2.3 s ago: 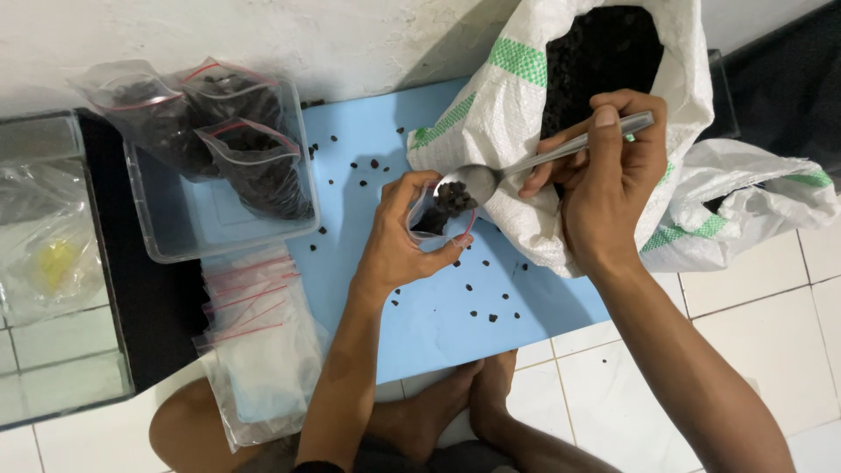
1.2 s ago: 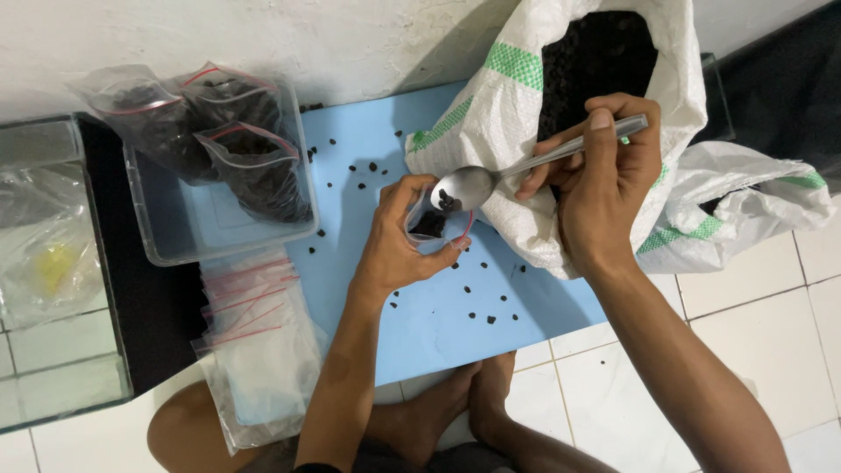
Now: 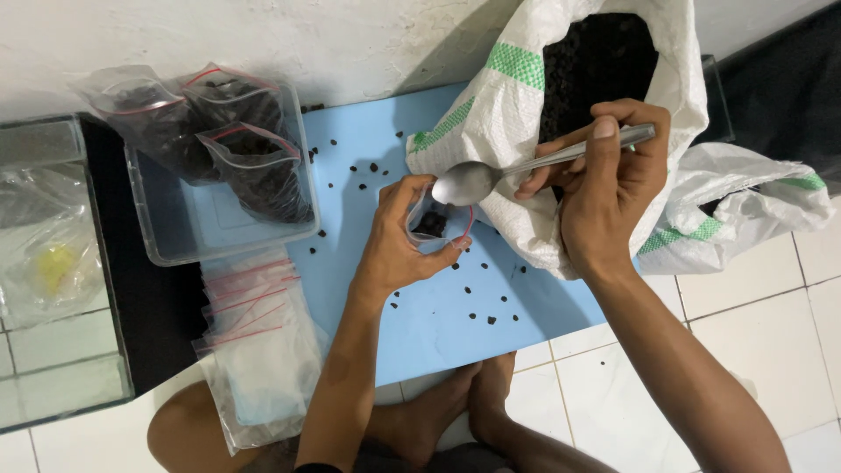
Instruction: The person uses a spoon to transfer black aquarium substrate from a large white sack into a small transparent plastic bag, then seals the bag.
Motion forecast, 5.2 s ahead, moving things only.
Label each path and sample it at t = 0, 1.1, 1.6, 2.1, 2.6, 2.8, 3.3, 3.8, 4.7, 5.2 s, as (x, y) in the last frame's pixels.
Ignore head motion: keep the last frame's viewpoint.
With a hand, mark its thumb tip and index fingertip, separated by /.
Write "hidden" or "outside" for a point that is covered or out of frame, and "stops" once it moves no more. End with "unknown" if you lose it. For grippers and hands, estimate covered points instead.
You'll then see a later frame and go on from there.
metal spoon: (540, 162) (645, 119) (643, 133) (690, 103) (653, 124) (585, 151) (541, 171) stops
right hand: (608, 118)/(599, 115) (716, 82)/(679, 105) (719, 71)/(687, 89) (793, 67)/(776, 55) (756, 74)/(742, 70) (667, 99)/(655, 100) (609, 118)/(597, 116) (596, 116)/(581, 118) (599, 118)/(589, 118) (601, 119)/(590, 119)

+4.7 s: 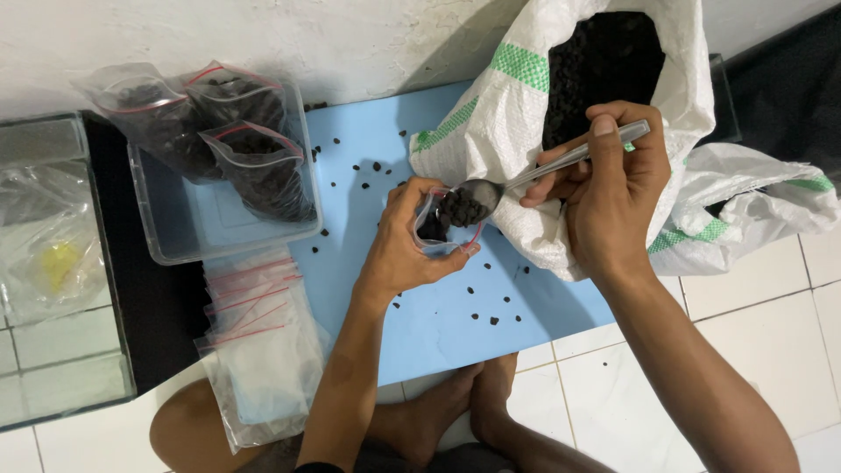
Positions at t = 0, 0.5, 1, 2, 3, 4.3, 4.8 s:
metal spoon: (539, 172) (541, 170) (541, 167) (545, 168) (542, 165) (553, 164) (554, 162)
right hand: (606, 116)/(596, 116) (608, 116)/(597, 117) (609, 112)/(595, 115) (615, 113)/(600, 115) (610, 108)/(596, 111) (623, 108)/(612, 107) (624, 105)/(610, 105)

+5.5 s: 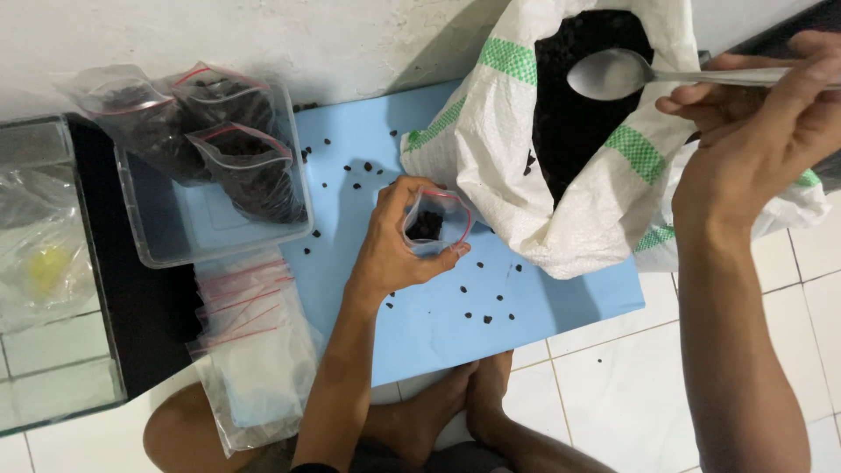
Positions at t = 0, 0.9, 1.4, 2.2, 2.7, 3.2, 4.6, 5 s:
metal spoon: (703, 76) (645, 125) (635, 137) (683, 116) (615, 141) (539, 160) stops
right hand: (827, 68)/(792, 46) (714, 64)/(689, 94) (694, 66)/(664, 99) (779, 67)/(754, 66) (706, 71)/(689, 74) (615, 101)/(593, 103) (607, 99)/(588, 103) (607, 97)/(588, 103)

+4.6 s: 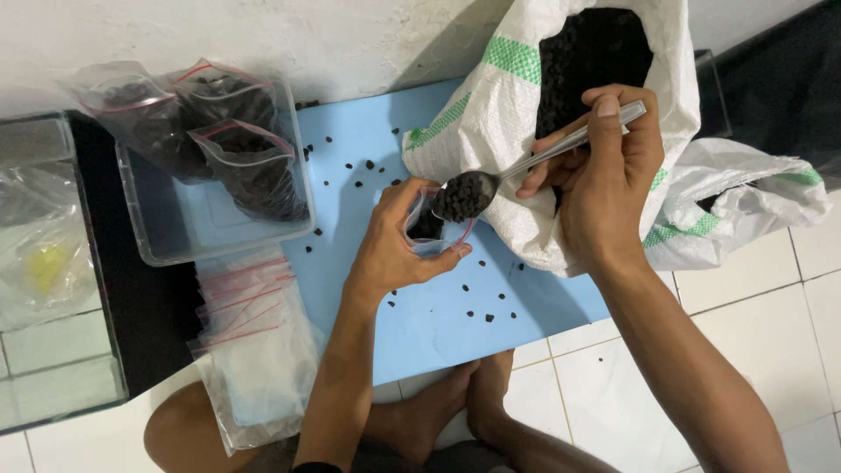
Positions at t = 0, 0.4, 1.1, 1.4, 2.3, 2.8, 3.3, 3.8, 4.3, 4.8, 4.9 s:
metal spoon: (536, 158) (537, 158) (535, 158) (535, 156) (536, 154) (537, 152) (558, 146) (651, 113) (651, 130) (679, 106) (670, 109)
right hand: (608, 98)/(589, 102) (608, 96)/(589, 102) (605, 98)/(585, 103) (603, 97)/(585, 102) (607, 93)/(589, 99) (606, 91)/(589, 99) (634, 93)/(615, 92) (733, 75)/(702, 93) (732, 72)/(713, 79) (778, 62)/(765, 51) (772, 63)/(756, 51)

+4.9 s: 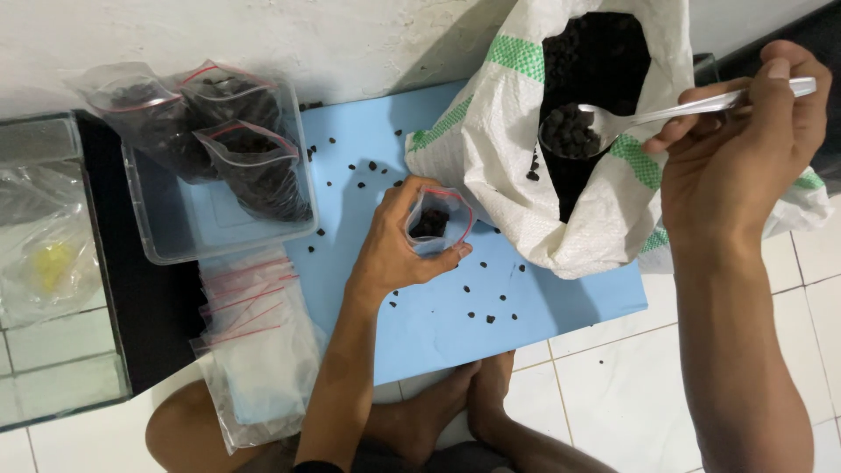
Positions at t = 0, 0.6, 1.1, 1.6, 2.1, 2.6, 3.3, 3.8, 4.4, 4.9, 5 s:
metal spoon: (673, 112) (548, 158) (547, 156) (687, 89) (638, 85) (636, 122) (672, 118) (642, 120) (543, 162) stops
left hand: (466, 250)/(447, 201) (467, 250)/(442, 193) (466, 250)/(441, 195) (468, 251)/(446, 200) (467, 250)/(446, 199) (469, 249)/(450, 195) (473, 246)/(440, 202) (473, 240)/(441, 196) (474, 244)/(430, 202) (472, 243)/(435, 196) (472, 241)/(433, 194)
right hand: (774, 67)/(758, 55) (618, 98)/(606, 98) (613, 98)/(603, 96) (783, 64)/(762, 72) (700, 74)/(661, 78) (711, 83)/(664, 104) (771, 85)/(752, 71) (757, 81)/(736, 65) (627, 114)/(604, 110) stops

